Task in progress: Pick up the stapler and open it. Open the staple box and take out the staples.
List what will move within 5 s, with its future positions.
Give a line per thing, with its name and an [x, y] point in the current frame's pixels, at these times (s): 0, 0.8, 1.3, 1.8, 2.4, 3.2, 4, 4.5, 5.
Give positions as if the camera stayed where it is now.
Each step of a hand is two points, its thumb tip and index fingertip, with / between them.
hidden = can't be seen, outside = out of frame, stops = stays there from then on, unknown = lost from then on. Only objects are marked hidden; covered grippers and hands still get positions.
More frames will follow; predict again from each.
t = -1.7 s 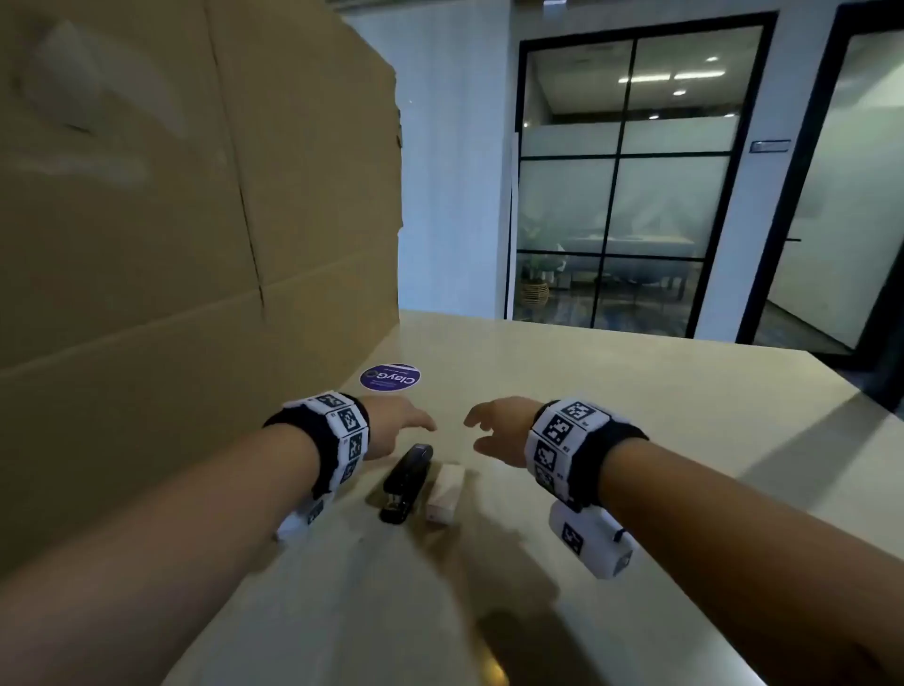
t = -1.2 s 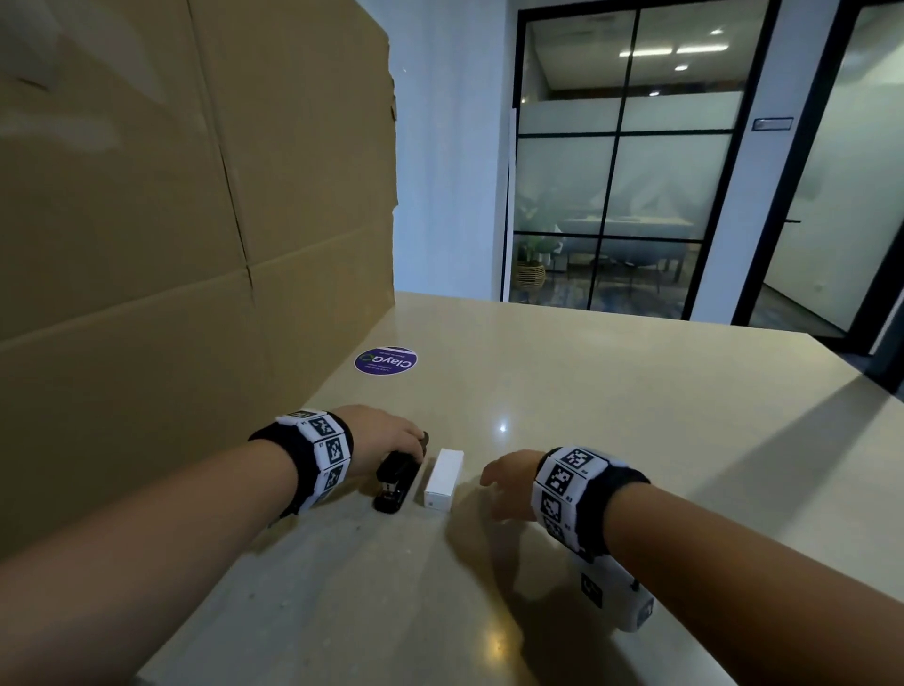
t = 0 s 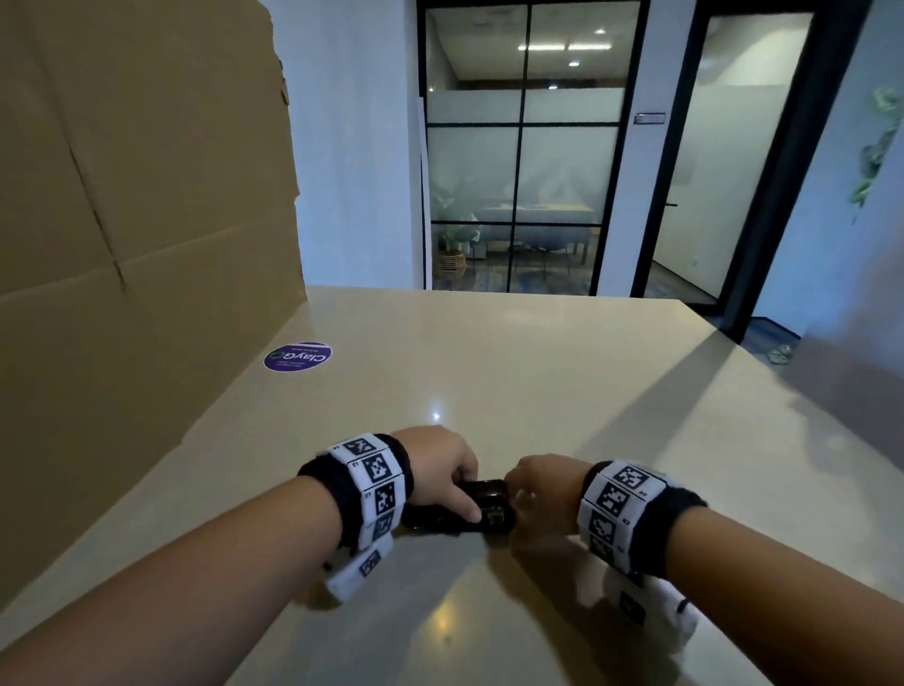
black stapler: [460, 508] [519, 492] [488, 499] [480, 512] [475, 513] [512, 515] stops
small white staple box: [362, 469] [362, 469] [362, 469] [362, 466] [362, 463] [487, 453] [523, 471] [524, 476] [516, 472]
left hand: [481, 517]/[466, 498] [550, 477]/[543, 455] [430, 470]/[424, 453] [411, 524]/[407, 498] [389, 452]/[345, 458] [498, 460]/[495, 443] [529, 479]/[536, 462] [533, 486]/[534, 471] [528, 481]/[525, 455]
right hand: [508, 547]/[512, 520] [570, 525]/[576, 510] [569, 531]/[569, 508] [573, 535]/[569, 508] [575, 538]/[569, 505] [573, 525]/[565, 507] [536, 467]/[523, 441] [538, 477]/[526, 445] [525, 460]/[541, 452]

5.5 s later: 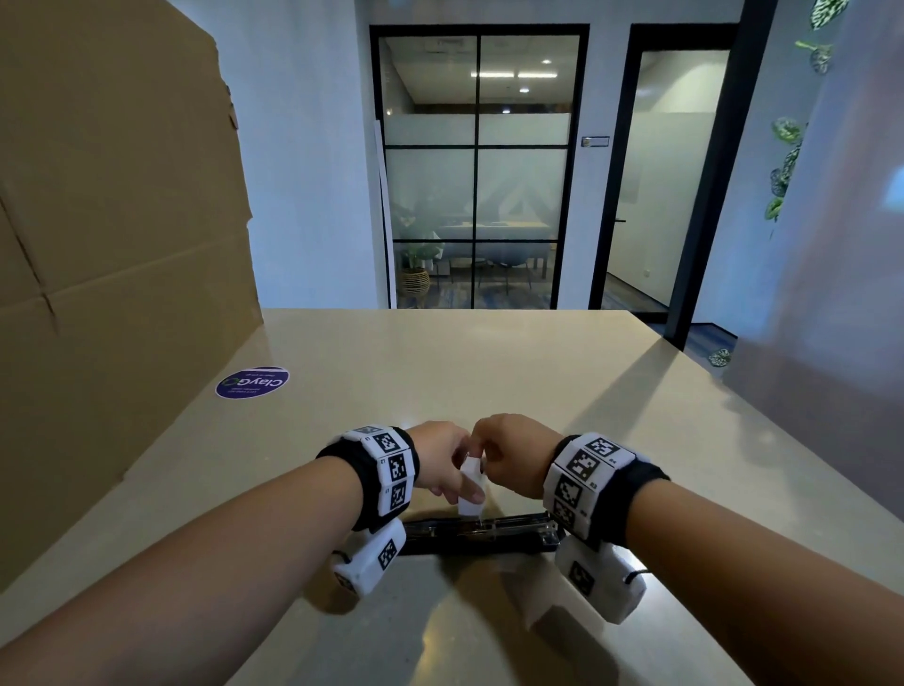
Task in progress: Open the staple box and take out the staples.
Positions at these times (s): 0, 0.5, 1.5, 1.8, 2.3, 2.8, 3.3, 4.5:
left hand: [484, 496]/[475, 479] [476, 472]/[474, 446] [465, 456]/[478, 440] [465, 461]/[472, 445] [464, 462]/[471, 448] [464, 459]/[474, 448] [466, 452]/[479, 436] [468, 478]/[477, 452]
right hand: [485, 459]/[474, 462] [481, 463]/[472, 465] [482, 453]/[472, 457] [485, 468]/[458, 463] [469, 466]/[468, 469] [466, 454]/[471, 448] [495, 391]/[490, 375] [463, 454]/[472, 450]

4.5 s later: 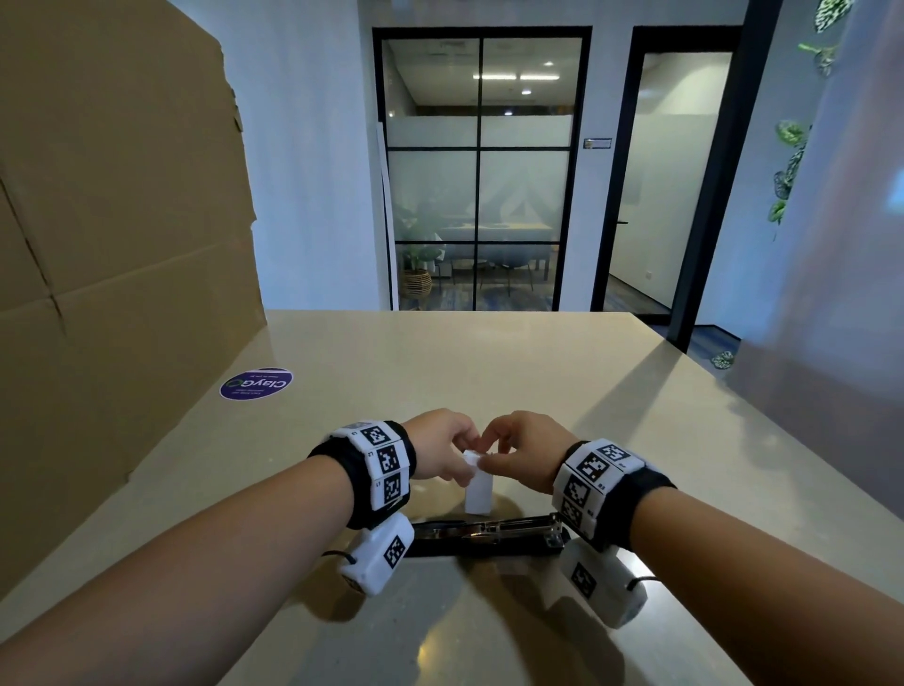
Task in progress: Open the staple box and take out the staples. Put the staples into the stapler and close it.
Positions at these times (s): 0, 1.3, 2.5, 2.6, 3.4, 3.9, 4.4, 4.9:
black stapler: [470, 537] [470, 537] [467, 538] [466, 537] [466, 538] [467, 538] [472, 533] [510, 528]
strip of metal staples: hidden hidden [519, 486] [518, 483] [515, 518] hidden hidden hidden
left hand: [473, 480]/[481, 455] [461, 478]/[458, 463] [433, 552]/[437, 525] [432, 553]/[436, 526] [428, 556]/[434, 526] [427, 552]/[434, 525] [398, 511]/[401, 492] [528, 524]/[527, 502]
right hand: [467, 457]/[476, 452] [489, 474]/[482, 465] [518, 495]/[498, 488] [518, 487]/[501, 481] [517, 516]/[511, 509] [534, 537]/[521, 518] [550, 535]/[543, 520] [548, 538]/[547, 513]

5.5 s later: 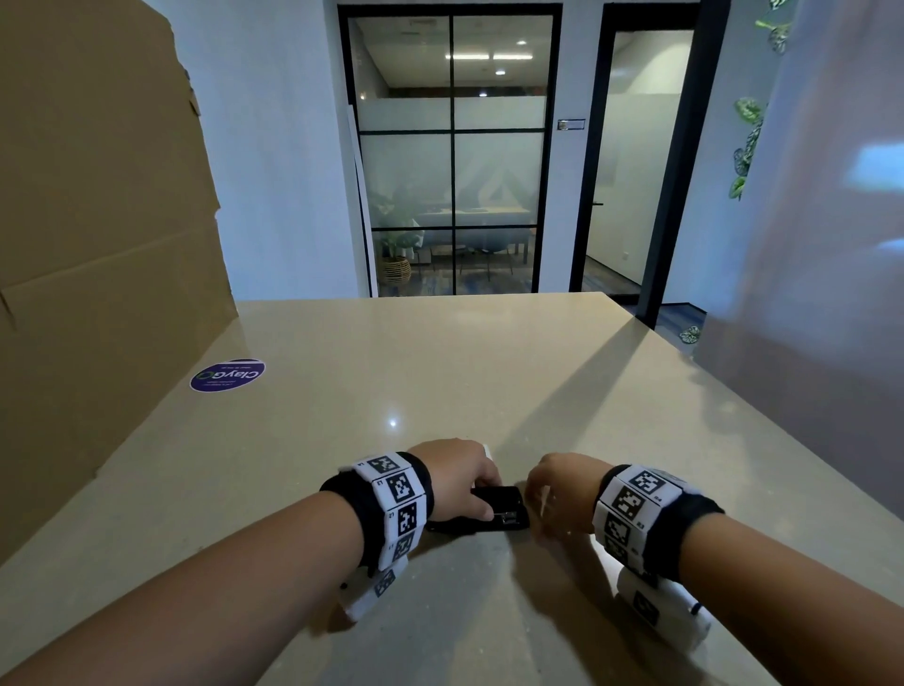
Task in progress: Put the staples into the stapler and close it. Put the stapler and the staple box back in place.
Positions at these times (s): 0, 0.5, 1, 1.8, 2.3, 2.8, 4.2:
black stapler: [482, 511] [480, 509] [470, 505] [407, 509] [344, 456] [333, 460] [231, 475]
small white staple box: [487, 453] [487, 453] [464, 464] [312, 481] [265, 526] [266, 526] [301, 476]
left hand: [492, 510]/[500, 496] [496, 502]/[496, 489] [434, 455]/[474, 456] [315, 485]/[310, 475] [274, 530]/[273, 508] [278, 532]/[266, 512] [231, 485]/[247, 461]
right hand: [538, 538]/[535, 518] [540, 541]/[537, 521] [508, 498]/[486, 484] [400, 526]/[411, 477] [367, 436]/[356, 423] [353, 431]/[351, 436] [322, 497]/[291, 486]

